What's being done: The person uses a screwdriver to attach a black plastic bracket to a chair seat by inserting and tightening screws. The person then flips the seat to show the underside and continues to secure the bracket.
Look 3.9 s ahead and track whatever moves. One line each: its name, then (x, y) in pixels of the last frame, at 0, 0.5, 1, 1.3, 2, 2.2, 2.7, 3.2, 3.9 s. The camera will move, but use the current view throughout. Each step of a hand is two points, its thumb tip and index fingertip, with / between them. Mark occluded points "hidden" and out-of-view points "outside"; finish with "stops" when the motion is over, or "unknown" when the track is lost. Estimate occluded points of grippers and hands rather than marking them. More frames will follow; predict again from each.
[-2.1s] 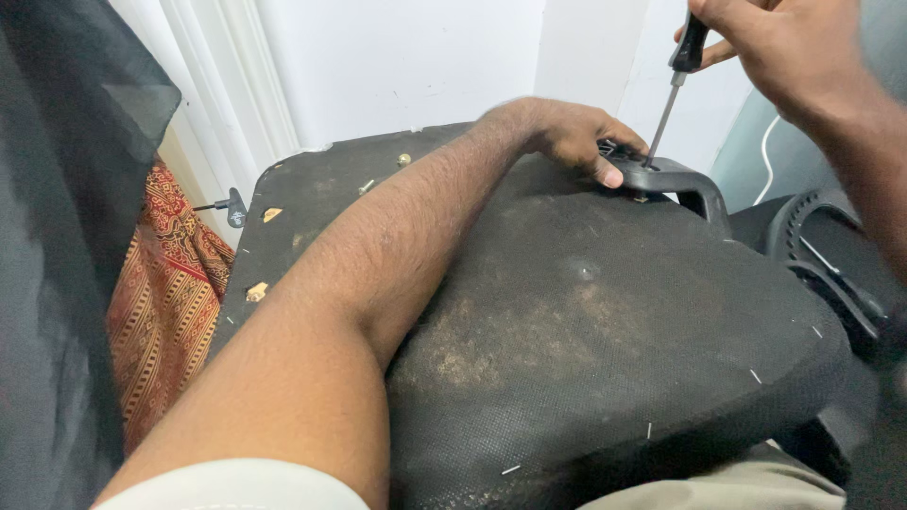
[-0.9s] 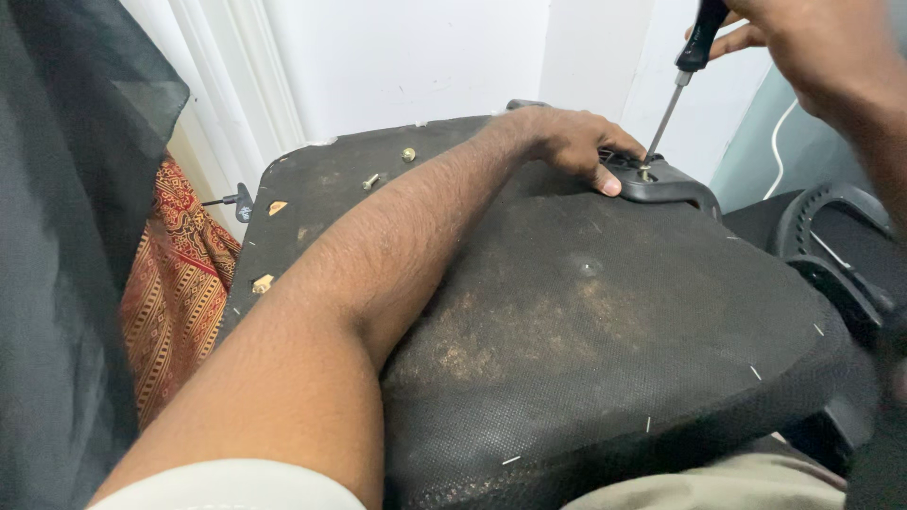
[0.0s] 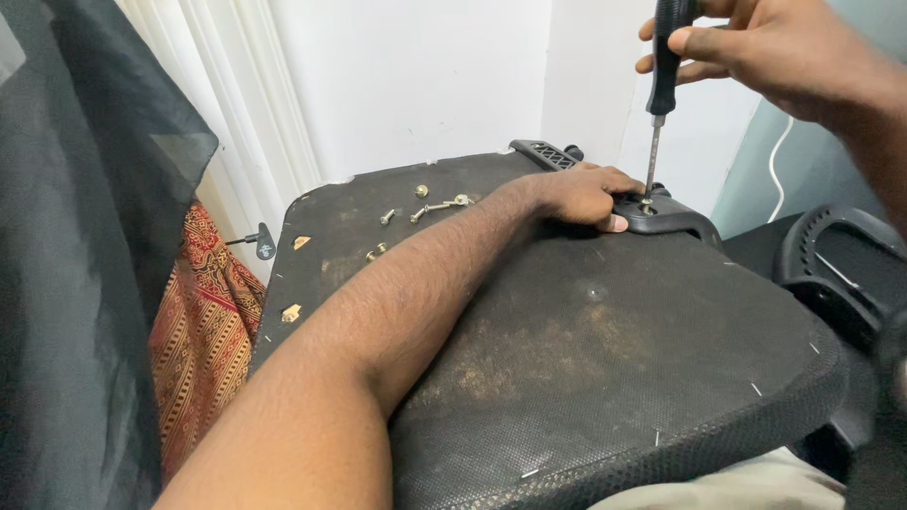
black-handled screwdriver: (662, 96) (673, 98) (670, 92) (674, 91) (672, 85) (677, 84) (676, 80) (686, 67) (681, 69)
black plastic lattice bracket: (628, 205) (624, 210) (662, 194) stops
brass screw with washer: (646, 207) (647, 208) (641, 210) (652, 210) (654, 202) (654, 201) (654, 197) (664, 190) (658, 190)
left hand: (623, 226)/(640, 188) (624, 227)/(642, 189) (713, 92)/(673, 96) (695, 79)/(687, 89) (674, 72)/(680, 73) (690, 67)/(671, 67) (677, 65)/(678, 65) (687, 64)/(673, 64) (683, 61)/(683, 62)
right hand: (681, 34)/(662, 22) (701, 27)/(680, 15) (691, 42)/(710, 43) (715, 11)/outside (709, 11)/outside (701, 11)/outside outside outside outside

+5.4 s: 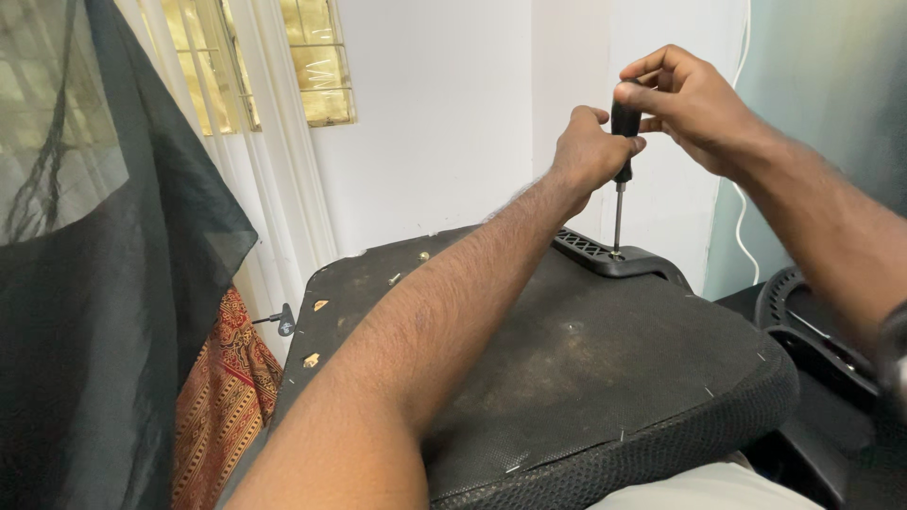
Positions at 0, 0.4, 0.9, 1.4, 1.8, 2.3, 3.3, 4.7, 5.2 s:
left hand: (638, 143)/(600, 123) (640, 142)/(606, 128) (632, 139)/(602, 134) (634, 139)/(615, 137) (629, 145)/(621, 147) (630, 142)/(617, 149) (633, 140)/(626, 151) (647, 133)/(621, 135) (651, 133)/(634, 137)
right hand: (621, 91)/(621, 74) (613, 107)/(611, 81) (621, 111)/(609, 82) (628, 92)/(614, 70) (633, 90)/(613, 70) (630, 79)/(620, 66) (609, 116)/(612, 85) (630, 99)/(645, 68) (627, 104)/(628, 71)

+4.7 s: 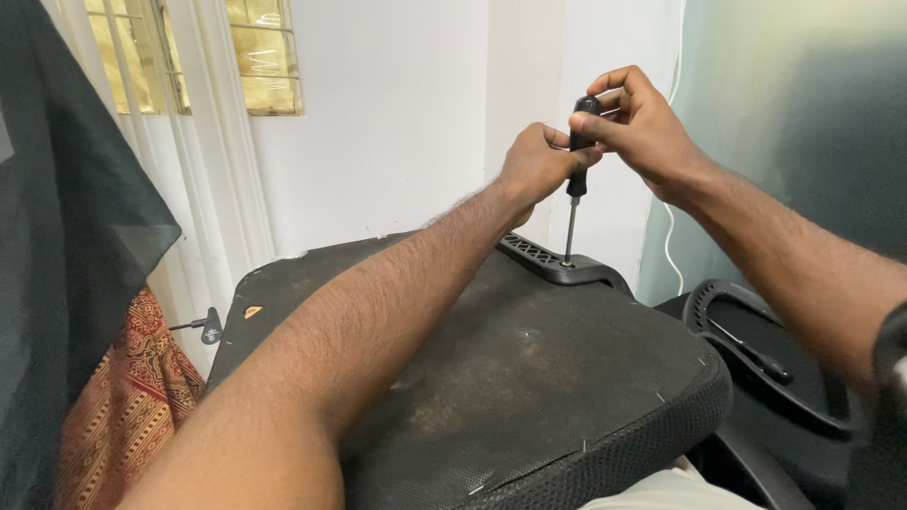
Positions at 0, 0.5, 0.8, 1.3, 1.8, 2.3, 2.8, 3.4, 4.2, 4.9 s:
left hand: (592, 154)/(569, 155) (596, 154)/(581, 157) (583, 148)/(579, 148) (583, 147)/(570, 140) (583, 149)/(581, 150) (589, 153)/(562, 140) (589, 153)/(560, 140) (585, 157)/(556, 138) (585, 153)/(580, 152) (591, 159)/(561, 146)
right hand: (577, 121)/(591, 94) (575, 126)/(576, 95) (591, 115)/(574, 92) (597, 110)/(578, 95) (597, 109)/(578, 95) (591, 98)/(582, 94) (593, 102)/(586, 98) (592, 108)/(592, 95) (593, 119)/(575, 97) (586, 127)/(575, 102)

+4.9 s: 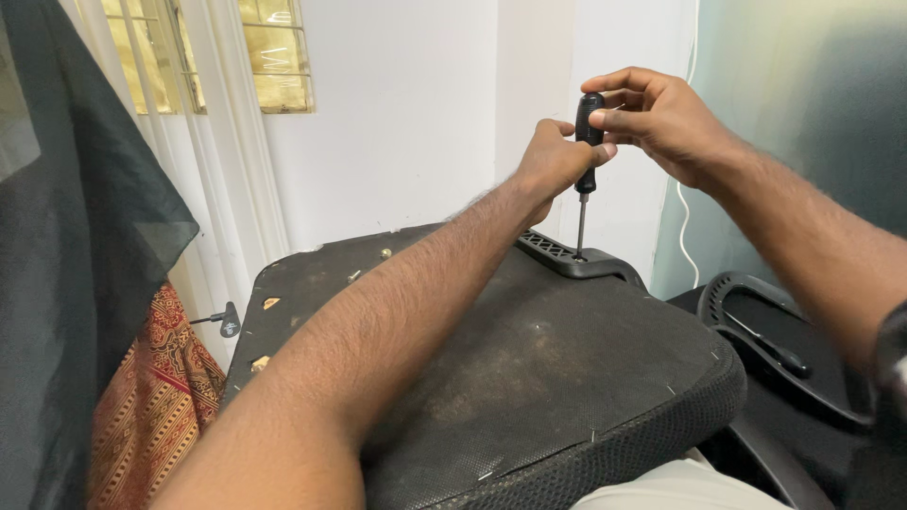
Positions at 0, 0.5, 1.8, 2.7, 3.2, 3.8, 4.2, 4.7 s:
left hand: (602, 153)/(571, 139) (600, 146)/(586, 148) (602, 149)/(573, 145) (613, 163)/(597, 171) (611, 159)/(600, 176) (597, 160)/(587, 171) (591, 173)/(581, 175) (591, 169)/(578, 172)

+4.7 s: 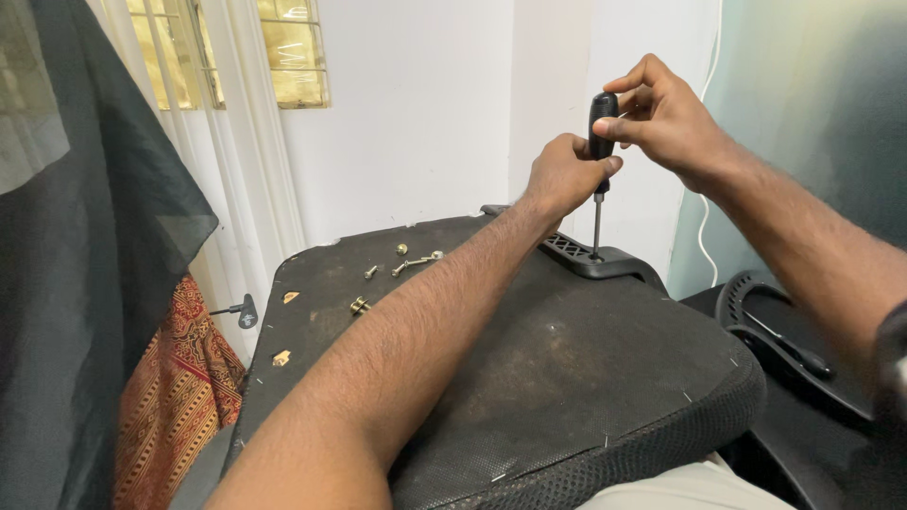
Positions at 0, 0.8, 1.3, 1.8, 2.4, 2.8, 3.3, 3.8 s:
left hand: (609, 164)/(596, 167) (614, 167)/(592, 158) (619, 174)/(604, 168) (611, 181)/(603, 178) (622, 172)/(601, 172) (611, 181)/(597, 182) (598, 178)/(607, 178) (618, 180)/(601, 182)
right hand: (603, 124)/(615, 93) (604, 124)/(591, 103) (600, 123)/(624, 100) (623, 126)/(609, 97) (600, 119)/(617, 95) (618, 131)/(601, 97) (593, 134)/(605, 99) (617, 128)/(613, 95)

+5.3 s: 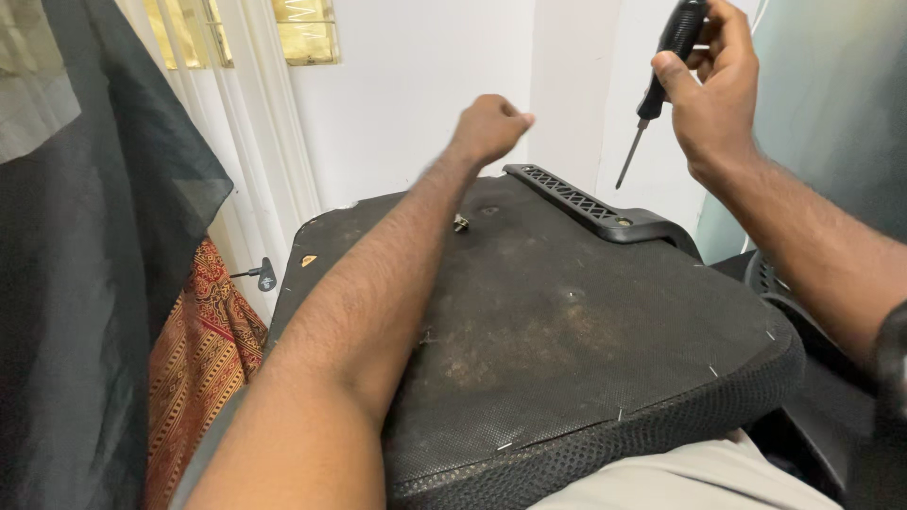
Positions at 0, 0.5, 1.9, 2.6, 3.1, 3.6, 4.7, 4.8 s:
black-handled screwdriver: (656, 92) (599, 192) (610, 229) (638, 220) (605, 149) (603, 136) (560, 160) (561, 161)
black plastic lattice bracket: (592, 208) (592, 208) (557, 216) (566, 225) stops
black padded chair seat: (520, 327) (520, 324) (505, 327) (492, 322) stops
left hand: (531, 119)/(519, 125) (423, 182)/(395, 189) (407, 207)/(375, 213) (439, 223)/(424, 222) (440, 247)/(428, 244) (427, 220)/(423, 221) (537, 170)/(539, 174) (546, 180)/(548, 182)
right hand: (659, 63)/(684, 21) (585, 192)/(580, 163) (580, 215)/(584, 216) (595, 191)/(596, 178) (594, 107)/(599, 87) (600, 90)/(603, 81) (562, 131)/(570, 103) (562, 132)/(573, 106)

